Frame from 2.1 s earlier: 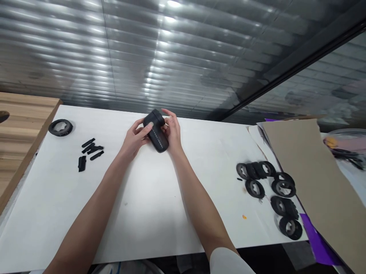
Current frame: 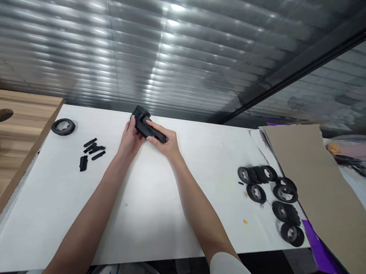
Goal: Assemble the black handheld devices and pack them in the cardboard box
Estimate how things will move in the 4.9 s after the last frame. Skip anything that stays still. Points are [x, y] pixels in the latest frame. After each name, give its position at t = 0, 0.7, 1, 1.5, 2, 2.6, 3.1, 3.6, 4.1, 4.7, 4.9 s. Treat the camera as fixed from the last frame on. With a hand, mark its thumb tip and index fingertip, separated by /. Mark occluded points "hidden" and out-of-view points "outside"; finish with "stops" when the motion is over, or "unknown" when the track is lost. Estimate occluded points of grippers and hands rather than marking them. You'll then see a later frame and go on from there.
black handheld lint remover: [145, 125] [140, 125] [140, 125] [143, 124] [143, 124] [143, 124] [143, 125] [143, 129] [143, 131] [146, 133] [147, 134]
translucent dark lint container: [157, 134] [168, 127] [169, 127] [153, 130] [150, 129] hidden hidden hidden hidden hidden hidden
left hand: [133, 113]/[140, 117] [128, 112]/[142, 116] [128, 116]/[142, 117] [131, 116]/[140, 115] [131, 114]/[139, 115] [132, 113]/[138, 115] [135, 111]/[139, 117] [149, 121]/[148, 119] [154, 138]/[154, 118] [158, 138]/[147, 120] [157, 138]/[149, 124]
right hand: [145, 137]/[143, 123] [183, 117]/[160, 114] [184, 116]/[161, 114] [152, 131]/[147, 120] [156, 130]/[145, 120] [158, 129]/[145, 119] [158, 130]/[145, 121] [143, 148]/[149, 118] [149, 150]/[150, 118] [138, 161]/[144, 121] [138, 160]/[144, 120]

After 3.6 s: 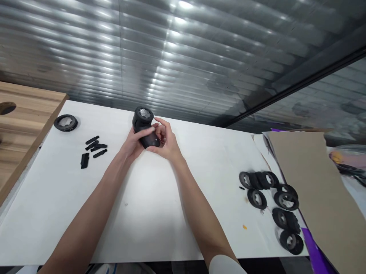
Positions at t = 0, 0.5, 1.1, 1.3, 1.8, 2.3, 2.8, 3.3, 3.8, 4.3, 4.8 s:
black handheld lint remover: [146, 129] [146, 131] [149, 133] [149, 134] [150, 132] [151, 119] [150, 122] [145, 122] [145, 122] [146, 122] [163, 128]
left hand: [152, 121]/[151, 119] [157, 138]/[157, 118] [160, 138]/[150, 120] [159, 139]/[152, 123] [162, 140]/[153, 124] [143, 113]/[141, 111] [144, 113]/[139, 109] [143, 113]/[130, 112] [142, 113]/[131, 112] [142, 113]/[131, 112] [167, 136]/[152, 119]
right hand: [145, 147]/[152, 118] [151, 150]/[153, 118] [139, 161]/[147, 120] [139, 159]/[146, 119] [140, 155]/[149, 119] [165, 123]/[153, 116] [148, 134]/[154, 122] [144, 131]/[152, 128] stops

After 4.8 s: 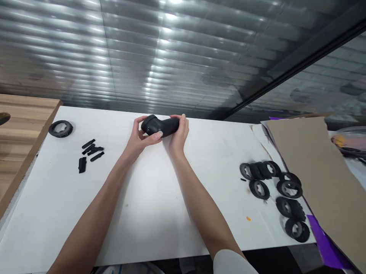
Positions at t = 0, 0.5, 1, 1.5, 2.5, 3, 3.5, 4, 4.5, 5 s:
black handheld lint remover: [159, 126] [168, 138] [166, 142] [165, 136] [145, 129] [149, 132] [150, 130] [153, 131] [151, 134] [152, 135]
black battery cover: hidden hidden [179, 136] [181, 132] [177, 126] [178, 126] [170, 124] [171, 123] [164, 128] [166, 130]
left hand: [163, 134]/[148, 118] [170, 153]/[168, 130] [169, 156]/[170, 132] [166, 144]/[162, 127] [130, 113]/[140, 131] [134, 115]/[142, 131] [138, 118]/[146, 127] [142, 121]/[150, 126] [143, 122]/[150, 130] [142, 124]/[151, 131]

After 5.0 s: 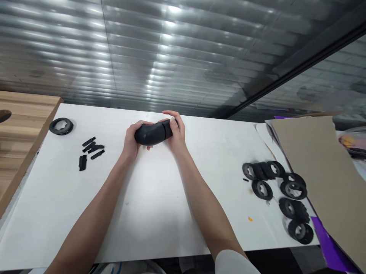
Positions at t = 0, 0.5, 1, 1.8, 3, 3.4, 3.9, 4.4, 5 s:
black handheld lint remover: [153, 133] [153, 133] [151, 133] [154, 133] [161, 132] [161, 126] [160, 128] [154, 129] [154, 132]
left hand: [143, 122]/[152, 129] [142, 121]/[150, 128] [142, 120]/[150, 128] [145, 120]/[148, 129] [149, 116]/[154, 125] [156, 122]/[151, 118] [159, 128]/[153, 119] [161, 130]/[150, 118] [161, 139]/[153, 125]
right hand: [170, 118]/[162, 114] [168, 119]/[163, 117] [167, 117]/[161, 123] [168, 119]/[164, 119] [175, 116]/[171, 117] [181, 115]/[177, 112] [177, 118]/[175, 114] [171, 114]/[166, 120] [166, 118]/[165, 126]

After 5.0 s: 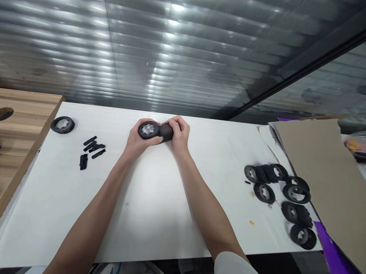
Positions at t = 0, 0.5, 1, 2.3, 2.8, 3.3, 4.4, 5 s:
left hand: [163, 139]/[155, 125] [170, 140]/[161, 126] [168, 134]/[156, 123] [165, 130]/[152, 119] [168, 137]/[157, 122] [162, 131]/[151, 121] [166, 141]/[158, 127] [166, 146]/[161, 131]

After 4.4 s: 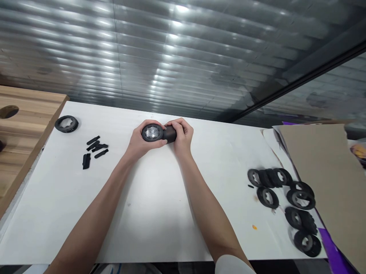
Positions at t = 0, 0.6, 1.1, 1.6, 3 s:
black handheld lint remover: [159, 133] [161, 137] [164, 142] [163, 138] [160, 134]
left hand: [169, 142]/[160, 128] [169, 148]/[164, 133] [171, 158]/[171, 139] [175, 151]/[169, 135] [172, 147]/[163, 127]

